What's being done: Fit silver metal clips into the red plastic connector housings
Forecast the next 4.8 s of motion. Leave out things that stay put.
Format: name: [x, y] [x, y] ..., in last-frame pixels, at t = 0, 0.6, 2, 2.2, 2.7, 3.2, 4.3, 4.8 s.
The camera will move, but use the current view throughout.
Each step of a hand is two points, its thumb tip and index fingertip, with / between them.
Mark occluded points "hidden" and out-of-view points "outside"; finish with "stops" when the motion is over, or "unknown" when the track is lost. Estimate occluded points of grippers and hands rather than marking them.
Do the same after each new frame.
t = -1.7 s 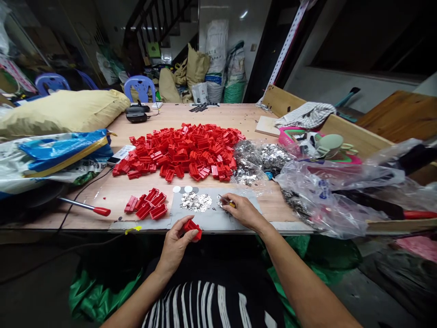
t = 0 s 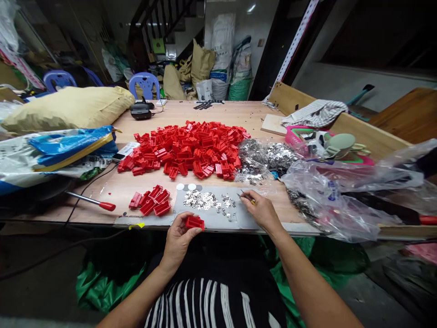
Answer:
red connector housing: [195, 222] [203, 222] [206, 230] [208, 233] [206, 240] [188, 221] [191, 218] [196, 218]
small yellow-handled screwdriver: [248, 198] [225, 221] [222, 221] [221, 223] [218, 230] [212, 205] [210, 216] [211, 224]
left hand: [199, 227]/[193, 215] [210, 227]/[204, 213] [213, 234]/[210, 221] [214, 238]/[212, 225] [212, 249]/[208, 232] [194, 225]/[188, 215] [193, 219]/[192, 204] [199, 219]/[198, 203]
right hand: [241, 198]/[240, 199] [217, 220]/[215, 221] [211, 225]/[218, 225] [211, 228]/[217, 225] [215, 238]/[215, 233] [211, 207]/[208, 206] [204, 217]/[205, 223] [208, 224]/[206, 227]

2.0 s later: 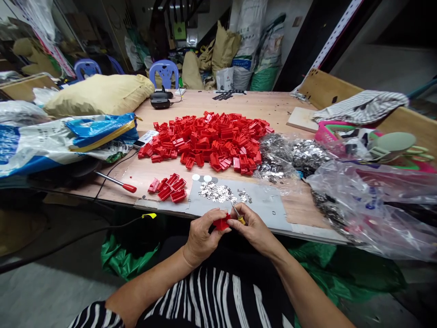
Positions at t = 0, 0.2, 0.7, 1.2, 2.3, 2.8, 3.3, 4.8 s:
red connector housing: [222, 222] [223, 225] [222, 231] [204, 211] [208, 208] [212, 210] [217, 215] [209, 211]
small yellow-handled screwdriver: [239, 216] [238, 217] [235, 224] [228, 199] [226, 209] [227, 217] [233, 217] [217, 216]
left hand: [229, 227]/[227, 214] [229, 231]/[229, 218] [228, 241]/[224, 224] [210, 216]/[204, 206] [210, 209]/[209, 195] [216, 210]/[216, 195] [220, 218]/[219, 202] [215, 217]/[217, 205]
right hand: [227, 218]/[234, 219] [227, 221]/[233, 219] [231, 231]/[230, 226] [227, 200]/[224, 200] [220, 210]/[221, 215] [224, 216]/[223, 220] [225, 222]/[222, 216] [221, 216]/[215, 217]

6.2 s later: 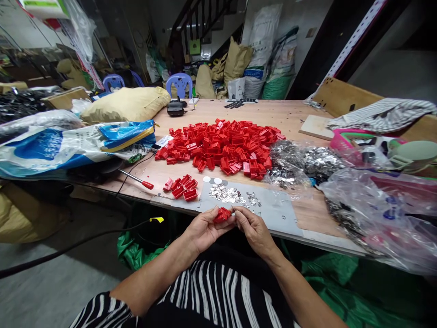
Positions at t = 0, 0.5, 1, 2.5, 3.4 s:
red connector housing: [223, 215] [180, 188] hidden hidden hidden
small pile of red housings: [182, 188] [182, 188] [183, 185] [148, 209] hidden
left hand: [218, 206]/[223, 210] [187, 183]/[187, 184] [195, 192]/[187, 175] [161, 216]/[156, 204] [172, 239]/[164, 235]
right hand: [234, 212]/[226, 210] [235, 213]/[228, 209] [231, 213]/[226, 211] [227, 217]/[224, 215] [229, 220]/[226, 218]

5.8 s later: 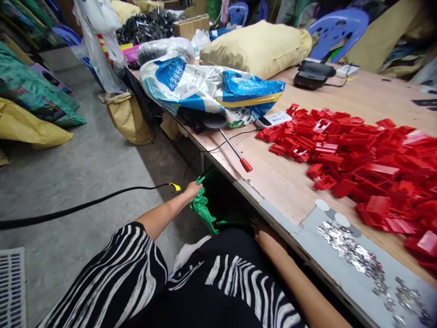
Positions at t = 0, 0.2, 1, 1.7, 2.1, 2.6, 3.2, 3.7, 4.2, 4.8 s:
green woven sack: [215, 205] [216, 205] [224, 214] stops
red connector housing: hidden hidden hidden hidden [319, 184] [356, 272] [365, 292] [365, 294] [377, 312] [372, 310]
right hand: [254, 226]/[251, 223] [253, 223]/[248, 219] [255, 240]/[252, 226] outside outside outside outside outside outside/[383, 322] [403, 326]/[395, 321]

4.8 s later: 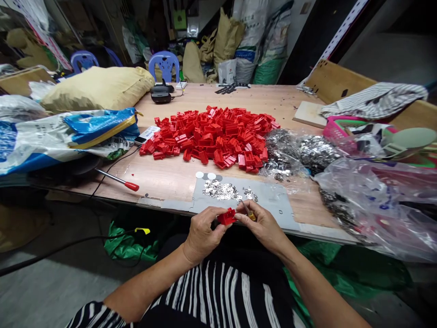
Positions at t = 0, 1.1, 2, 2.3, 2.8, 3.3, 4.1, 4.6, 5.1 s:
small yellow-handled screwdriver: [249, 213] [241, 196] [242, 206] [240, 212] [232, 205] [225, 214] [222, 213] [228, 211] [227, 209]
red connector housing: [227, 217] [213, 207] [220, 205] [220, 206] [215, 206] [213, 206] [213, 206] [211, 206] [215, 211]
left hand: [227, 222]/[231, 212] [217, 212]/[211, 202] [222, 206]/[221, 192] [223, 207]/[222, 192] [222, 212]/[219, 197] [218, 213]/[222, 198] [218, 213]/[221, 200] [213, 203]/[211, 200] [211, 202]/[216, 204]
right hand: [238, 213]/[239, 212] [240, 199]/[239, 199] [232, 206]/[232, 211] [231, 211]/[230, 217] [235, 211]/[226, 205] [228, 214]/[222, 213] [226, 213]/[220, 213] [229, 212]/[220, 201] [225, 212]/[216, 205]

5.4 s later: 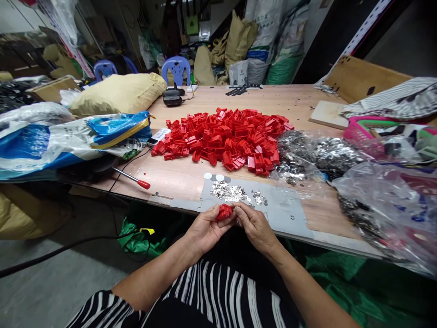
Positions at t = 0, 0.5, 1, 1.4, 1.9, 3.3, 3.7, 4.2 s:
small yellow-handled screwdriver: [236, 209] [229, 206] [244, 189] [242, 192] [238, 197] [272, 204] [246, 205] [242, 209]
red connector housing: [225, 212] [216, 208] [171, 189] stops
red connector housing: hidden hidden hidden [235, 166] [224, 198] [225, 207] [224, 205] [226, 209]
left hand: [220, 203]/[226, 205] [216, 202]/[212, 207] [179, 188]/[176, 181] [204, 206]/[204, 194] [220, 208]/[221, 190] [231, 211]/[228, 199] [230, 211]/[228, 197] [233, 213]/[232, 200]
right hand: [234, 208]/[225, 209] [225, 213]/[222, 200] [240, 189]/[239, 184] [231, 173]/[230, 170] [226, 194]/[231, 202] [262, 199]/[261, 201] [242, 203]/[239, 204] [238, 209]/[232, 208]

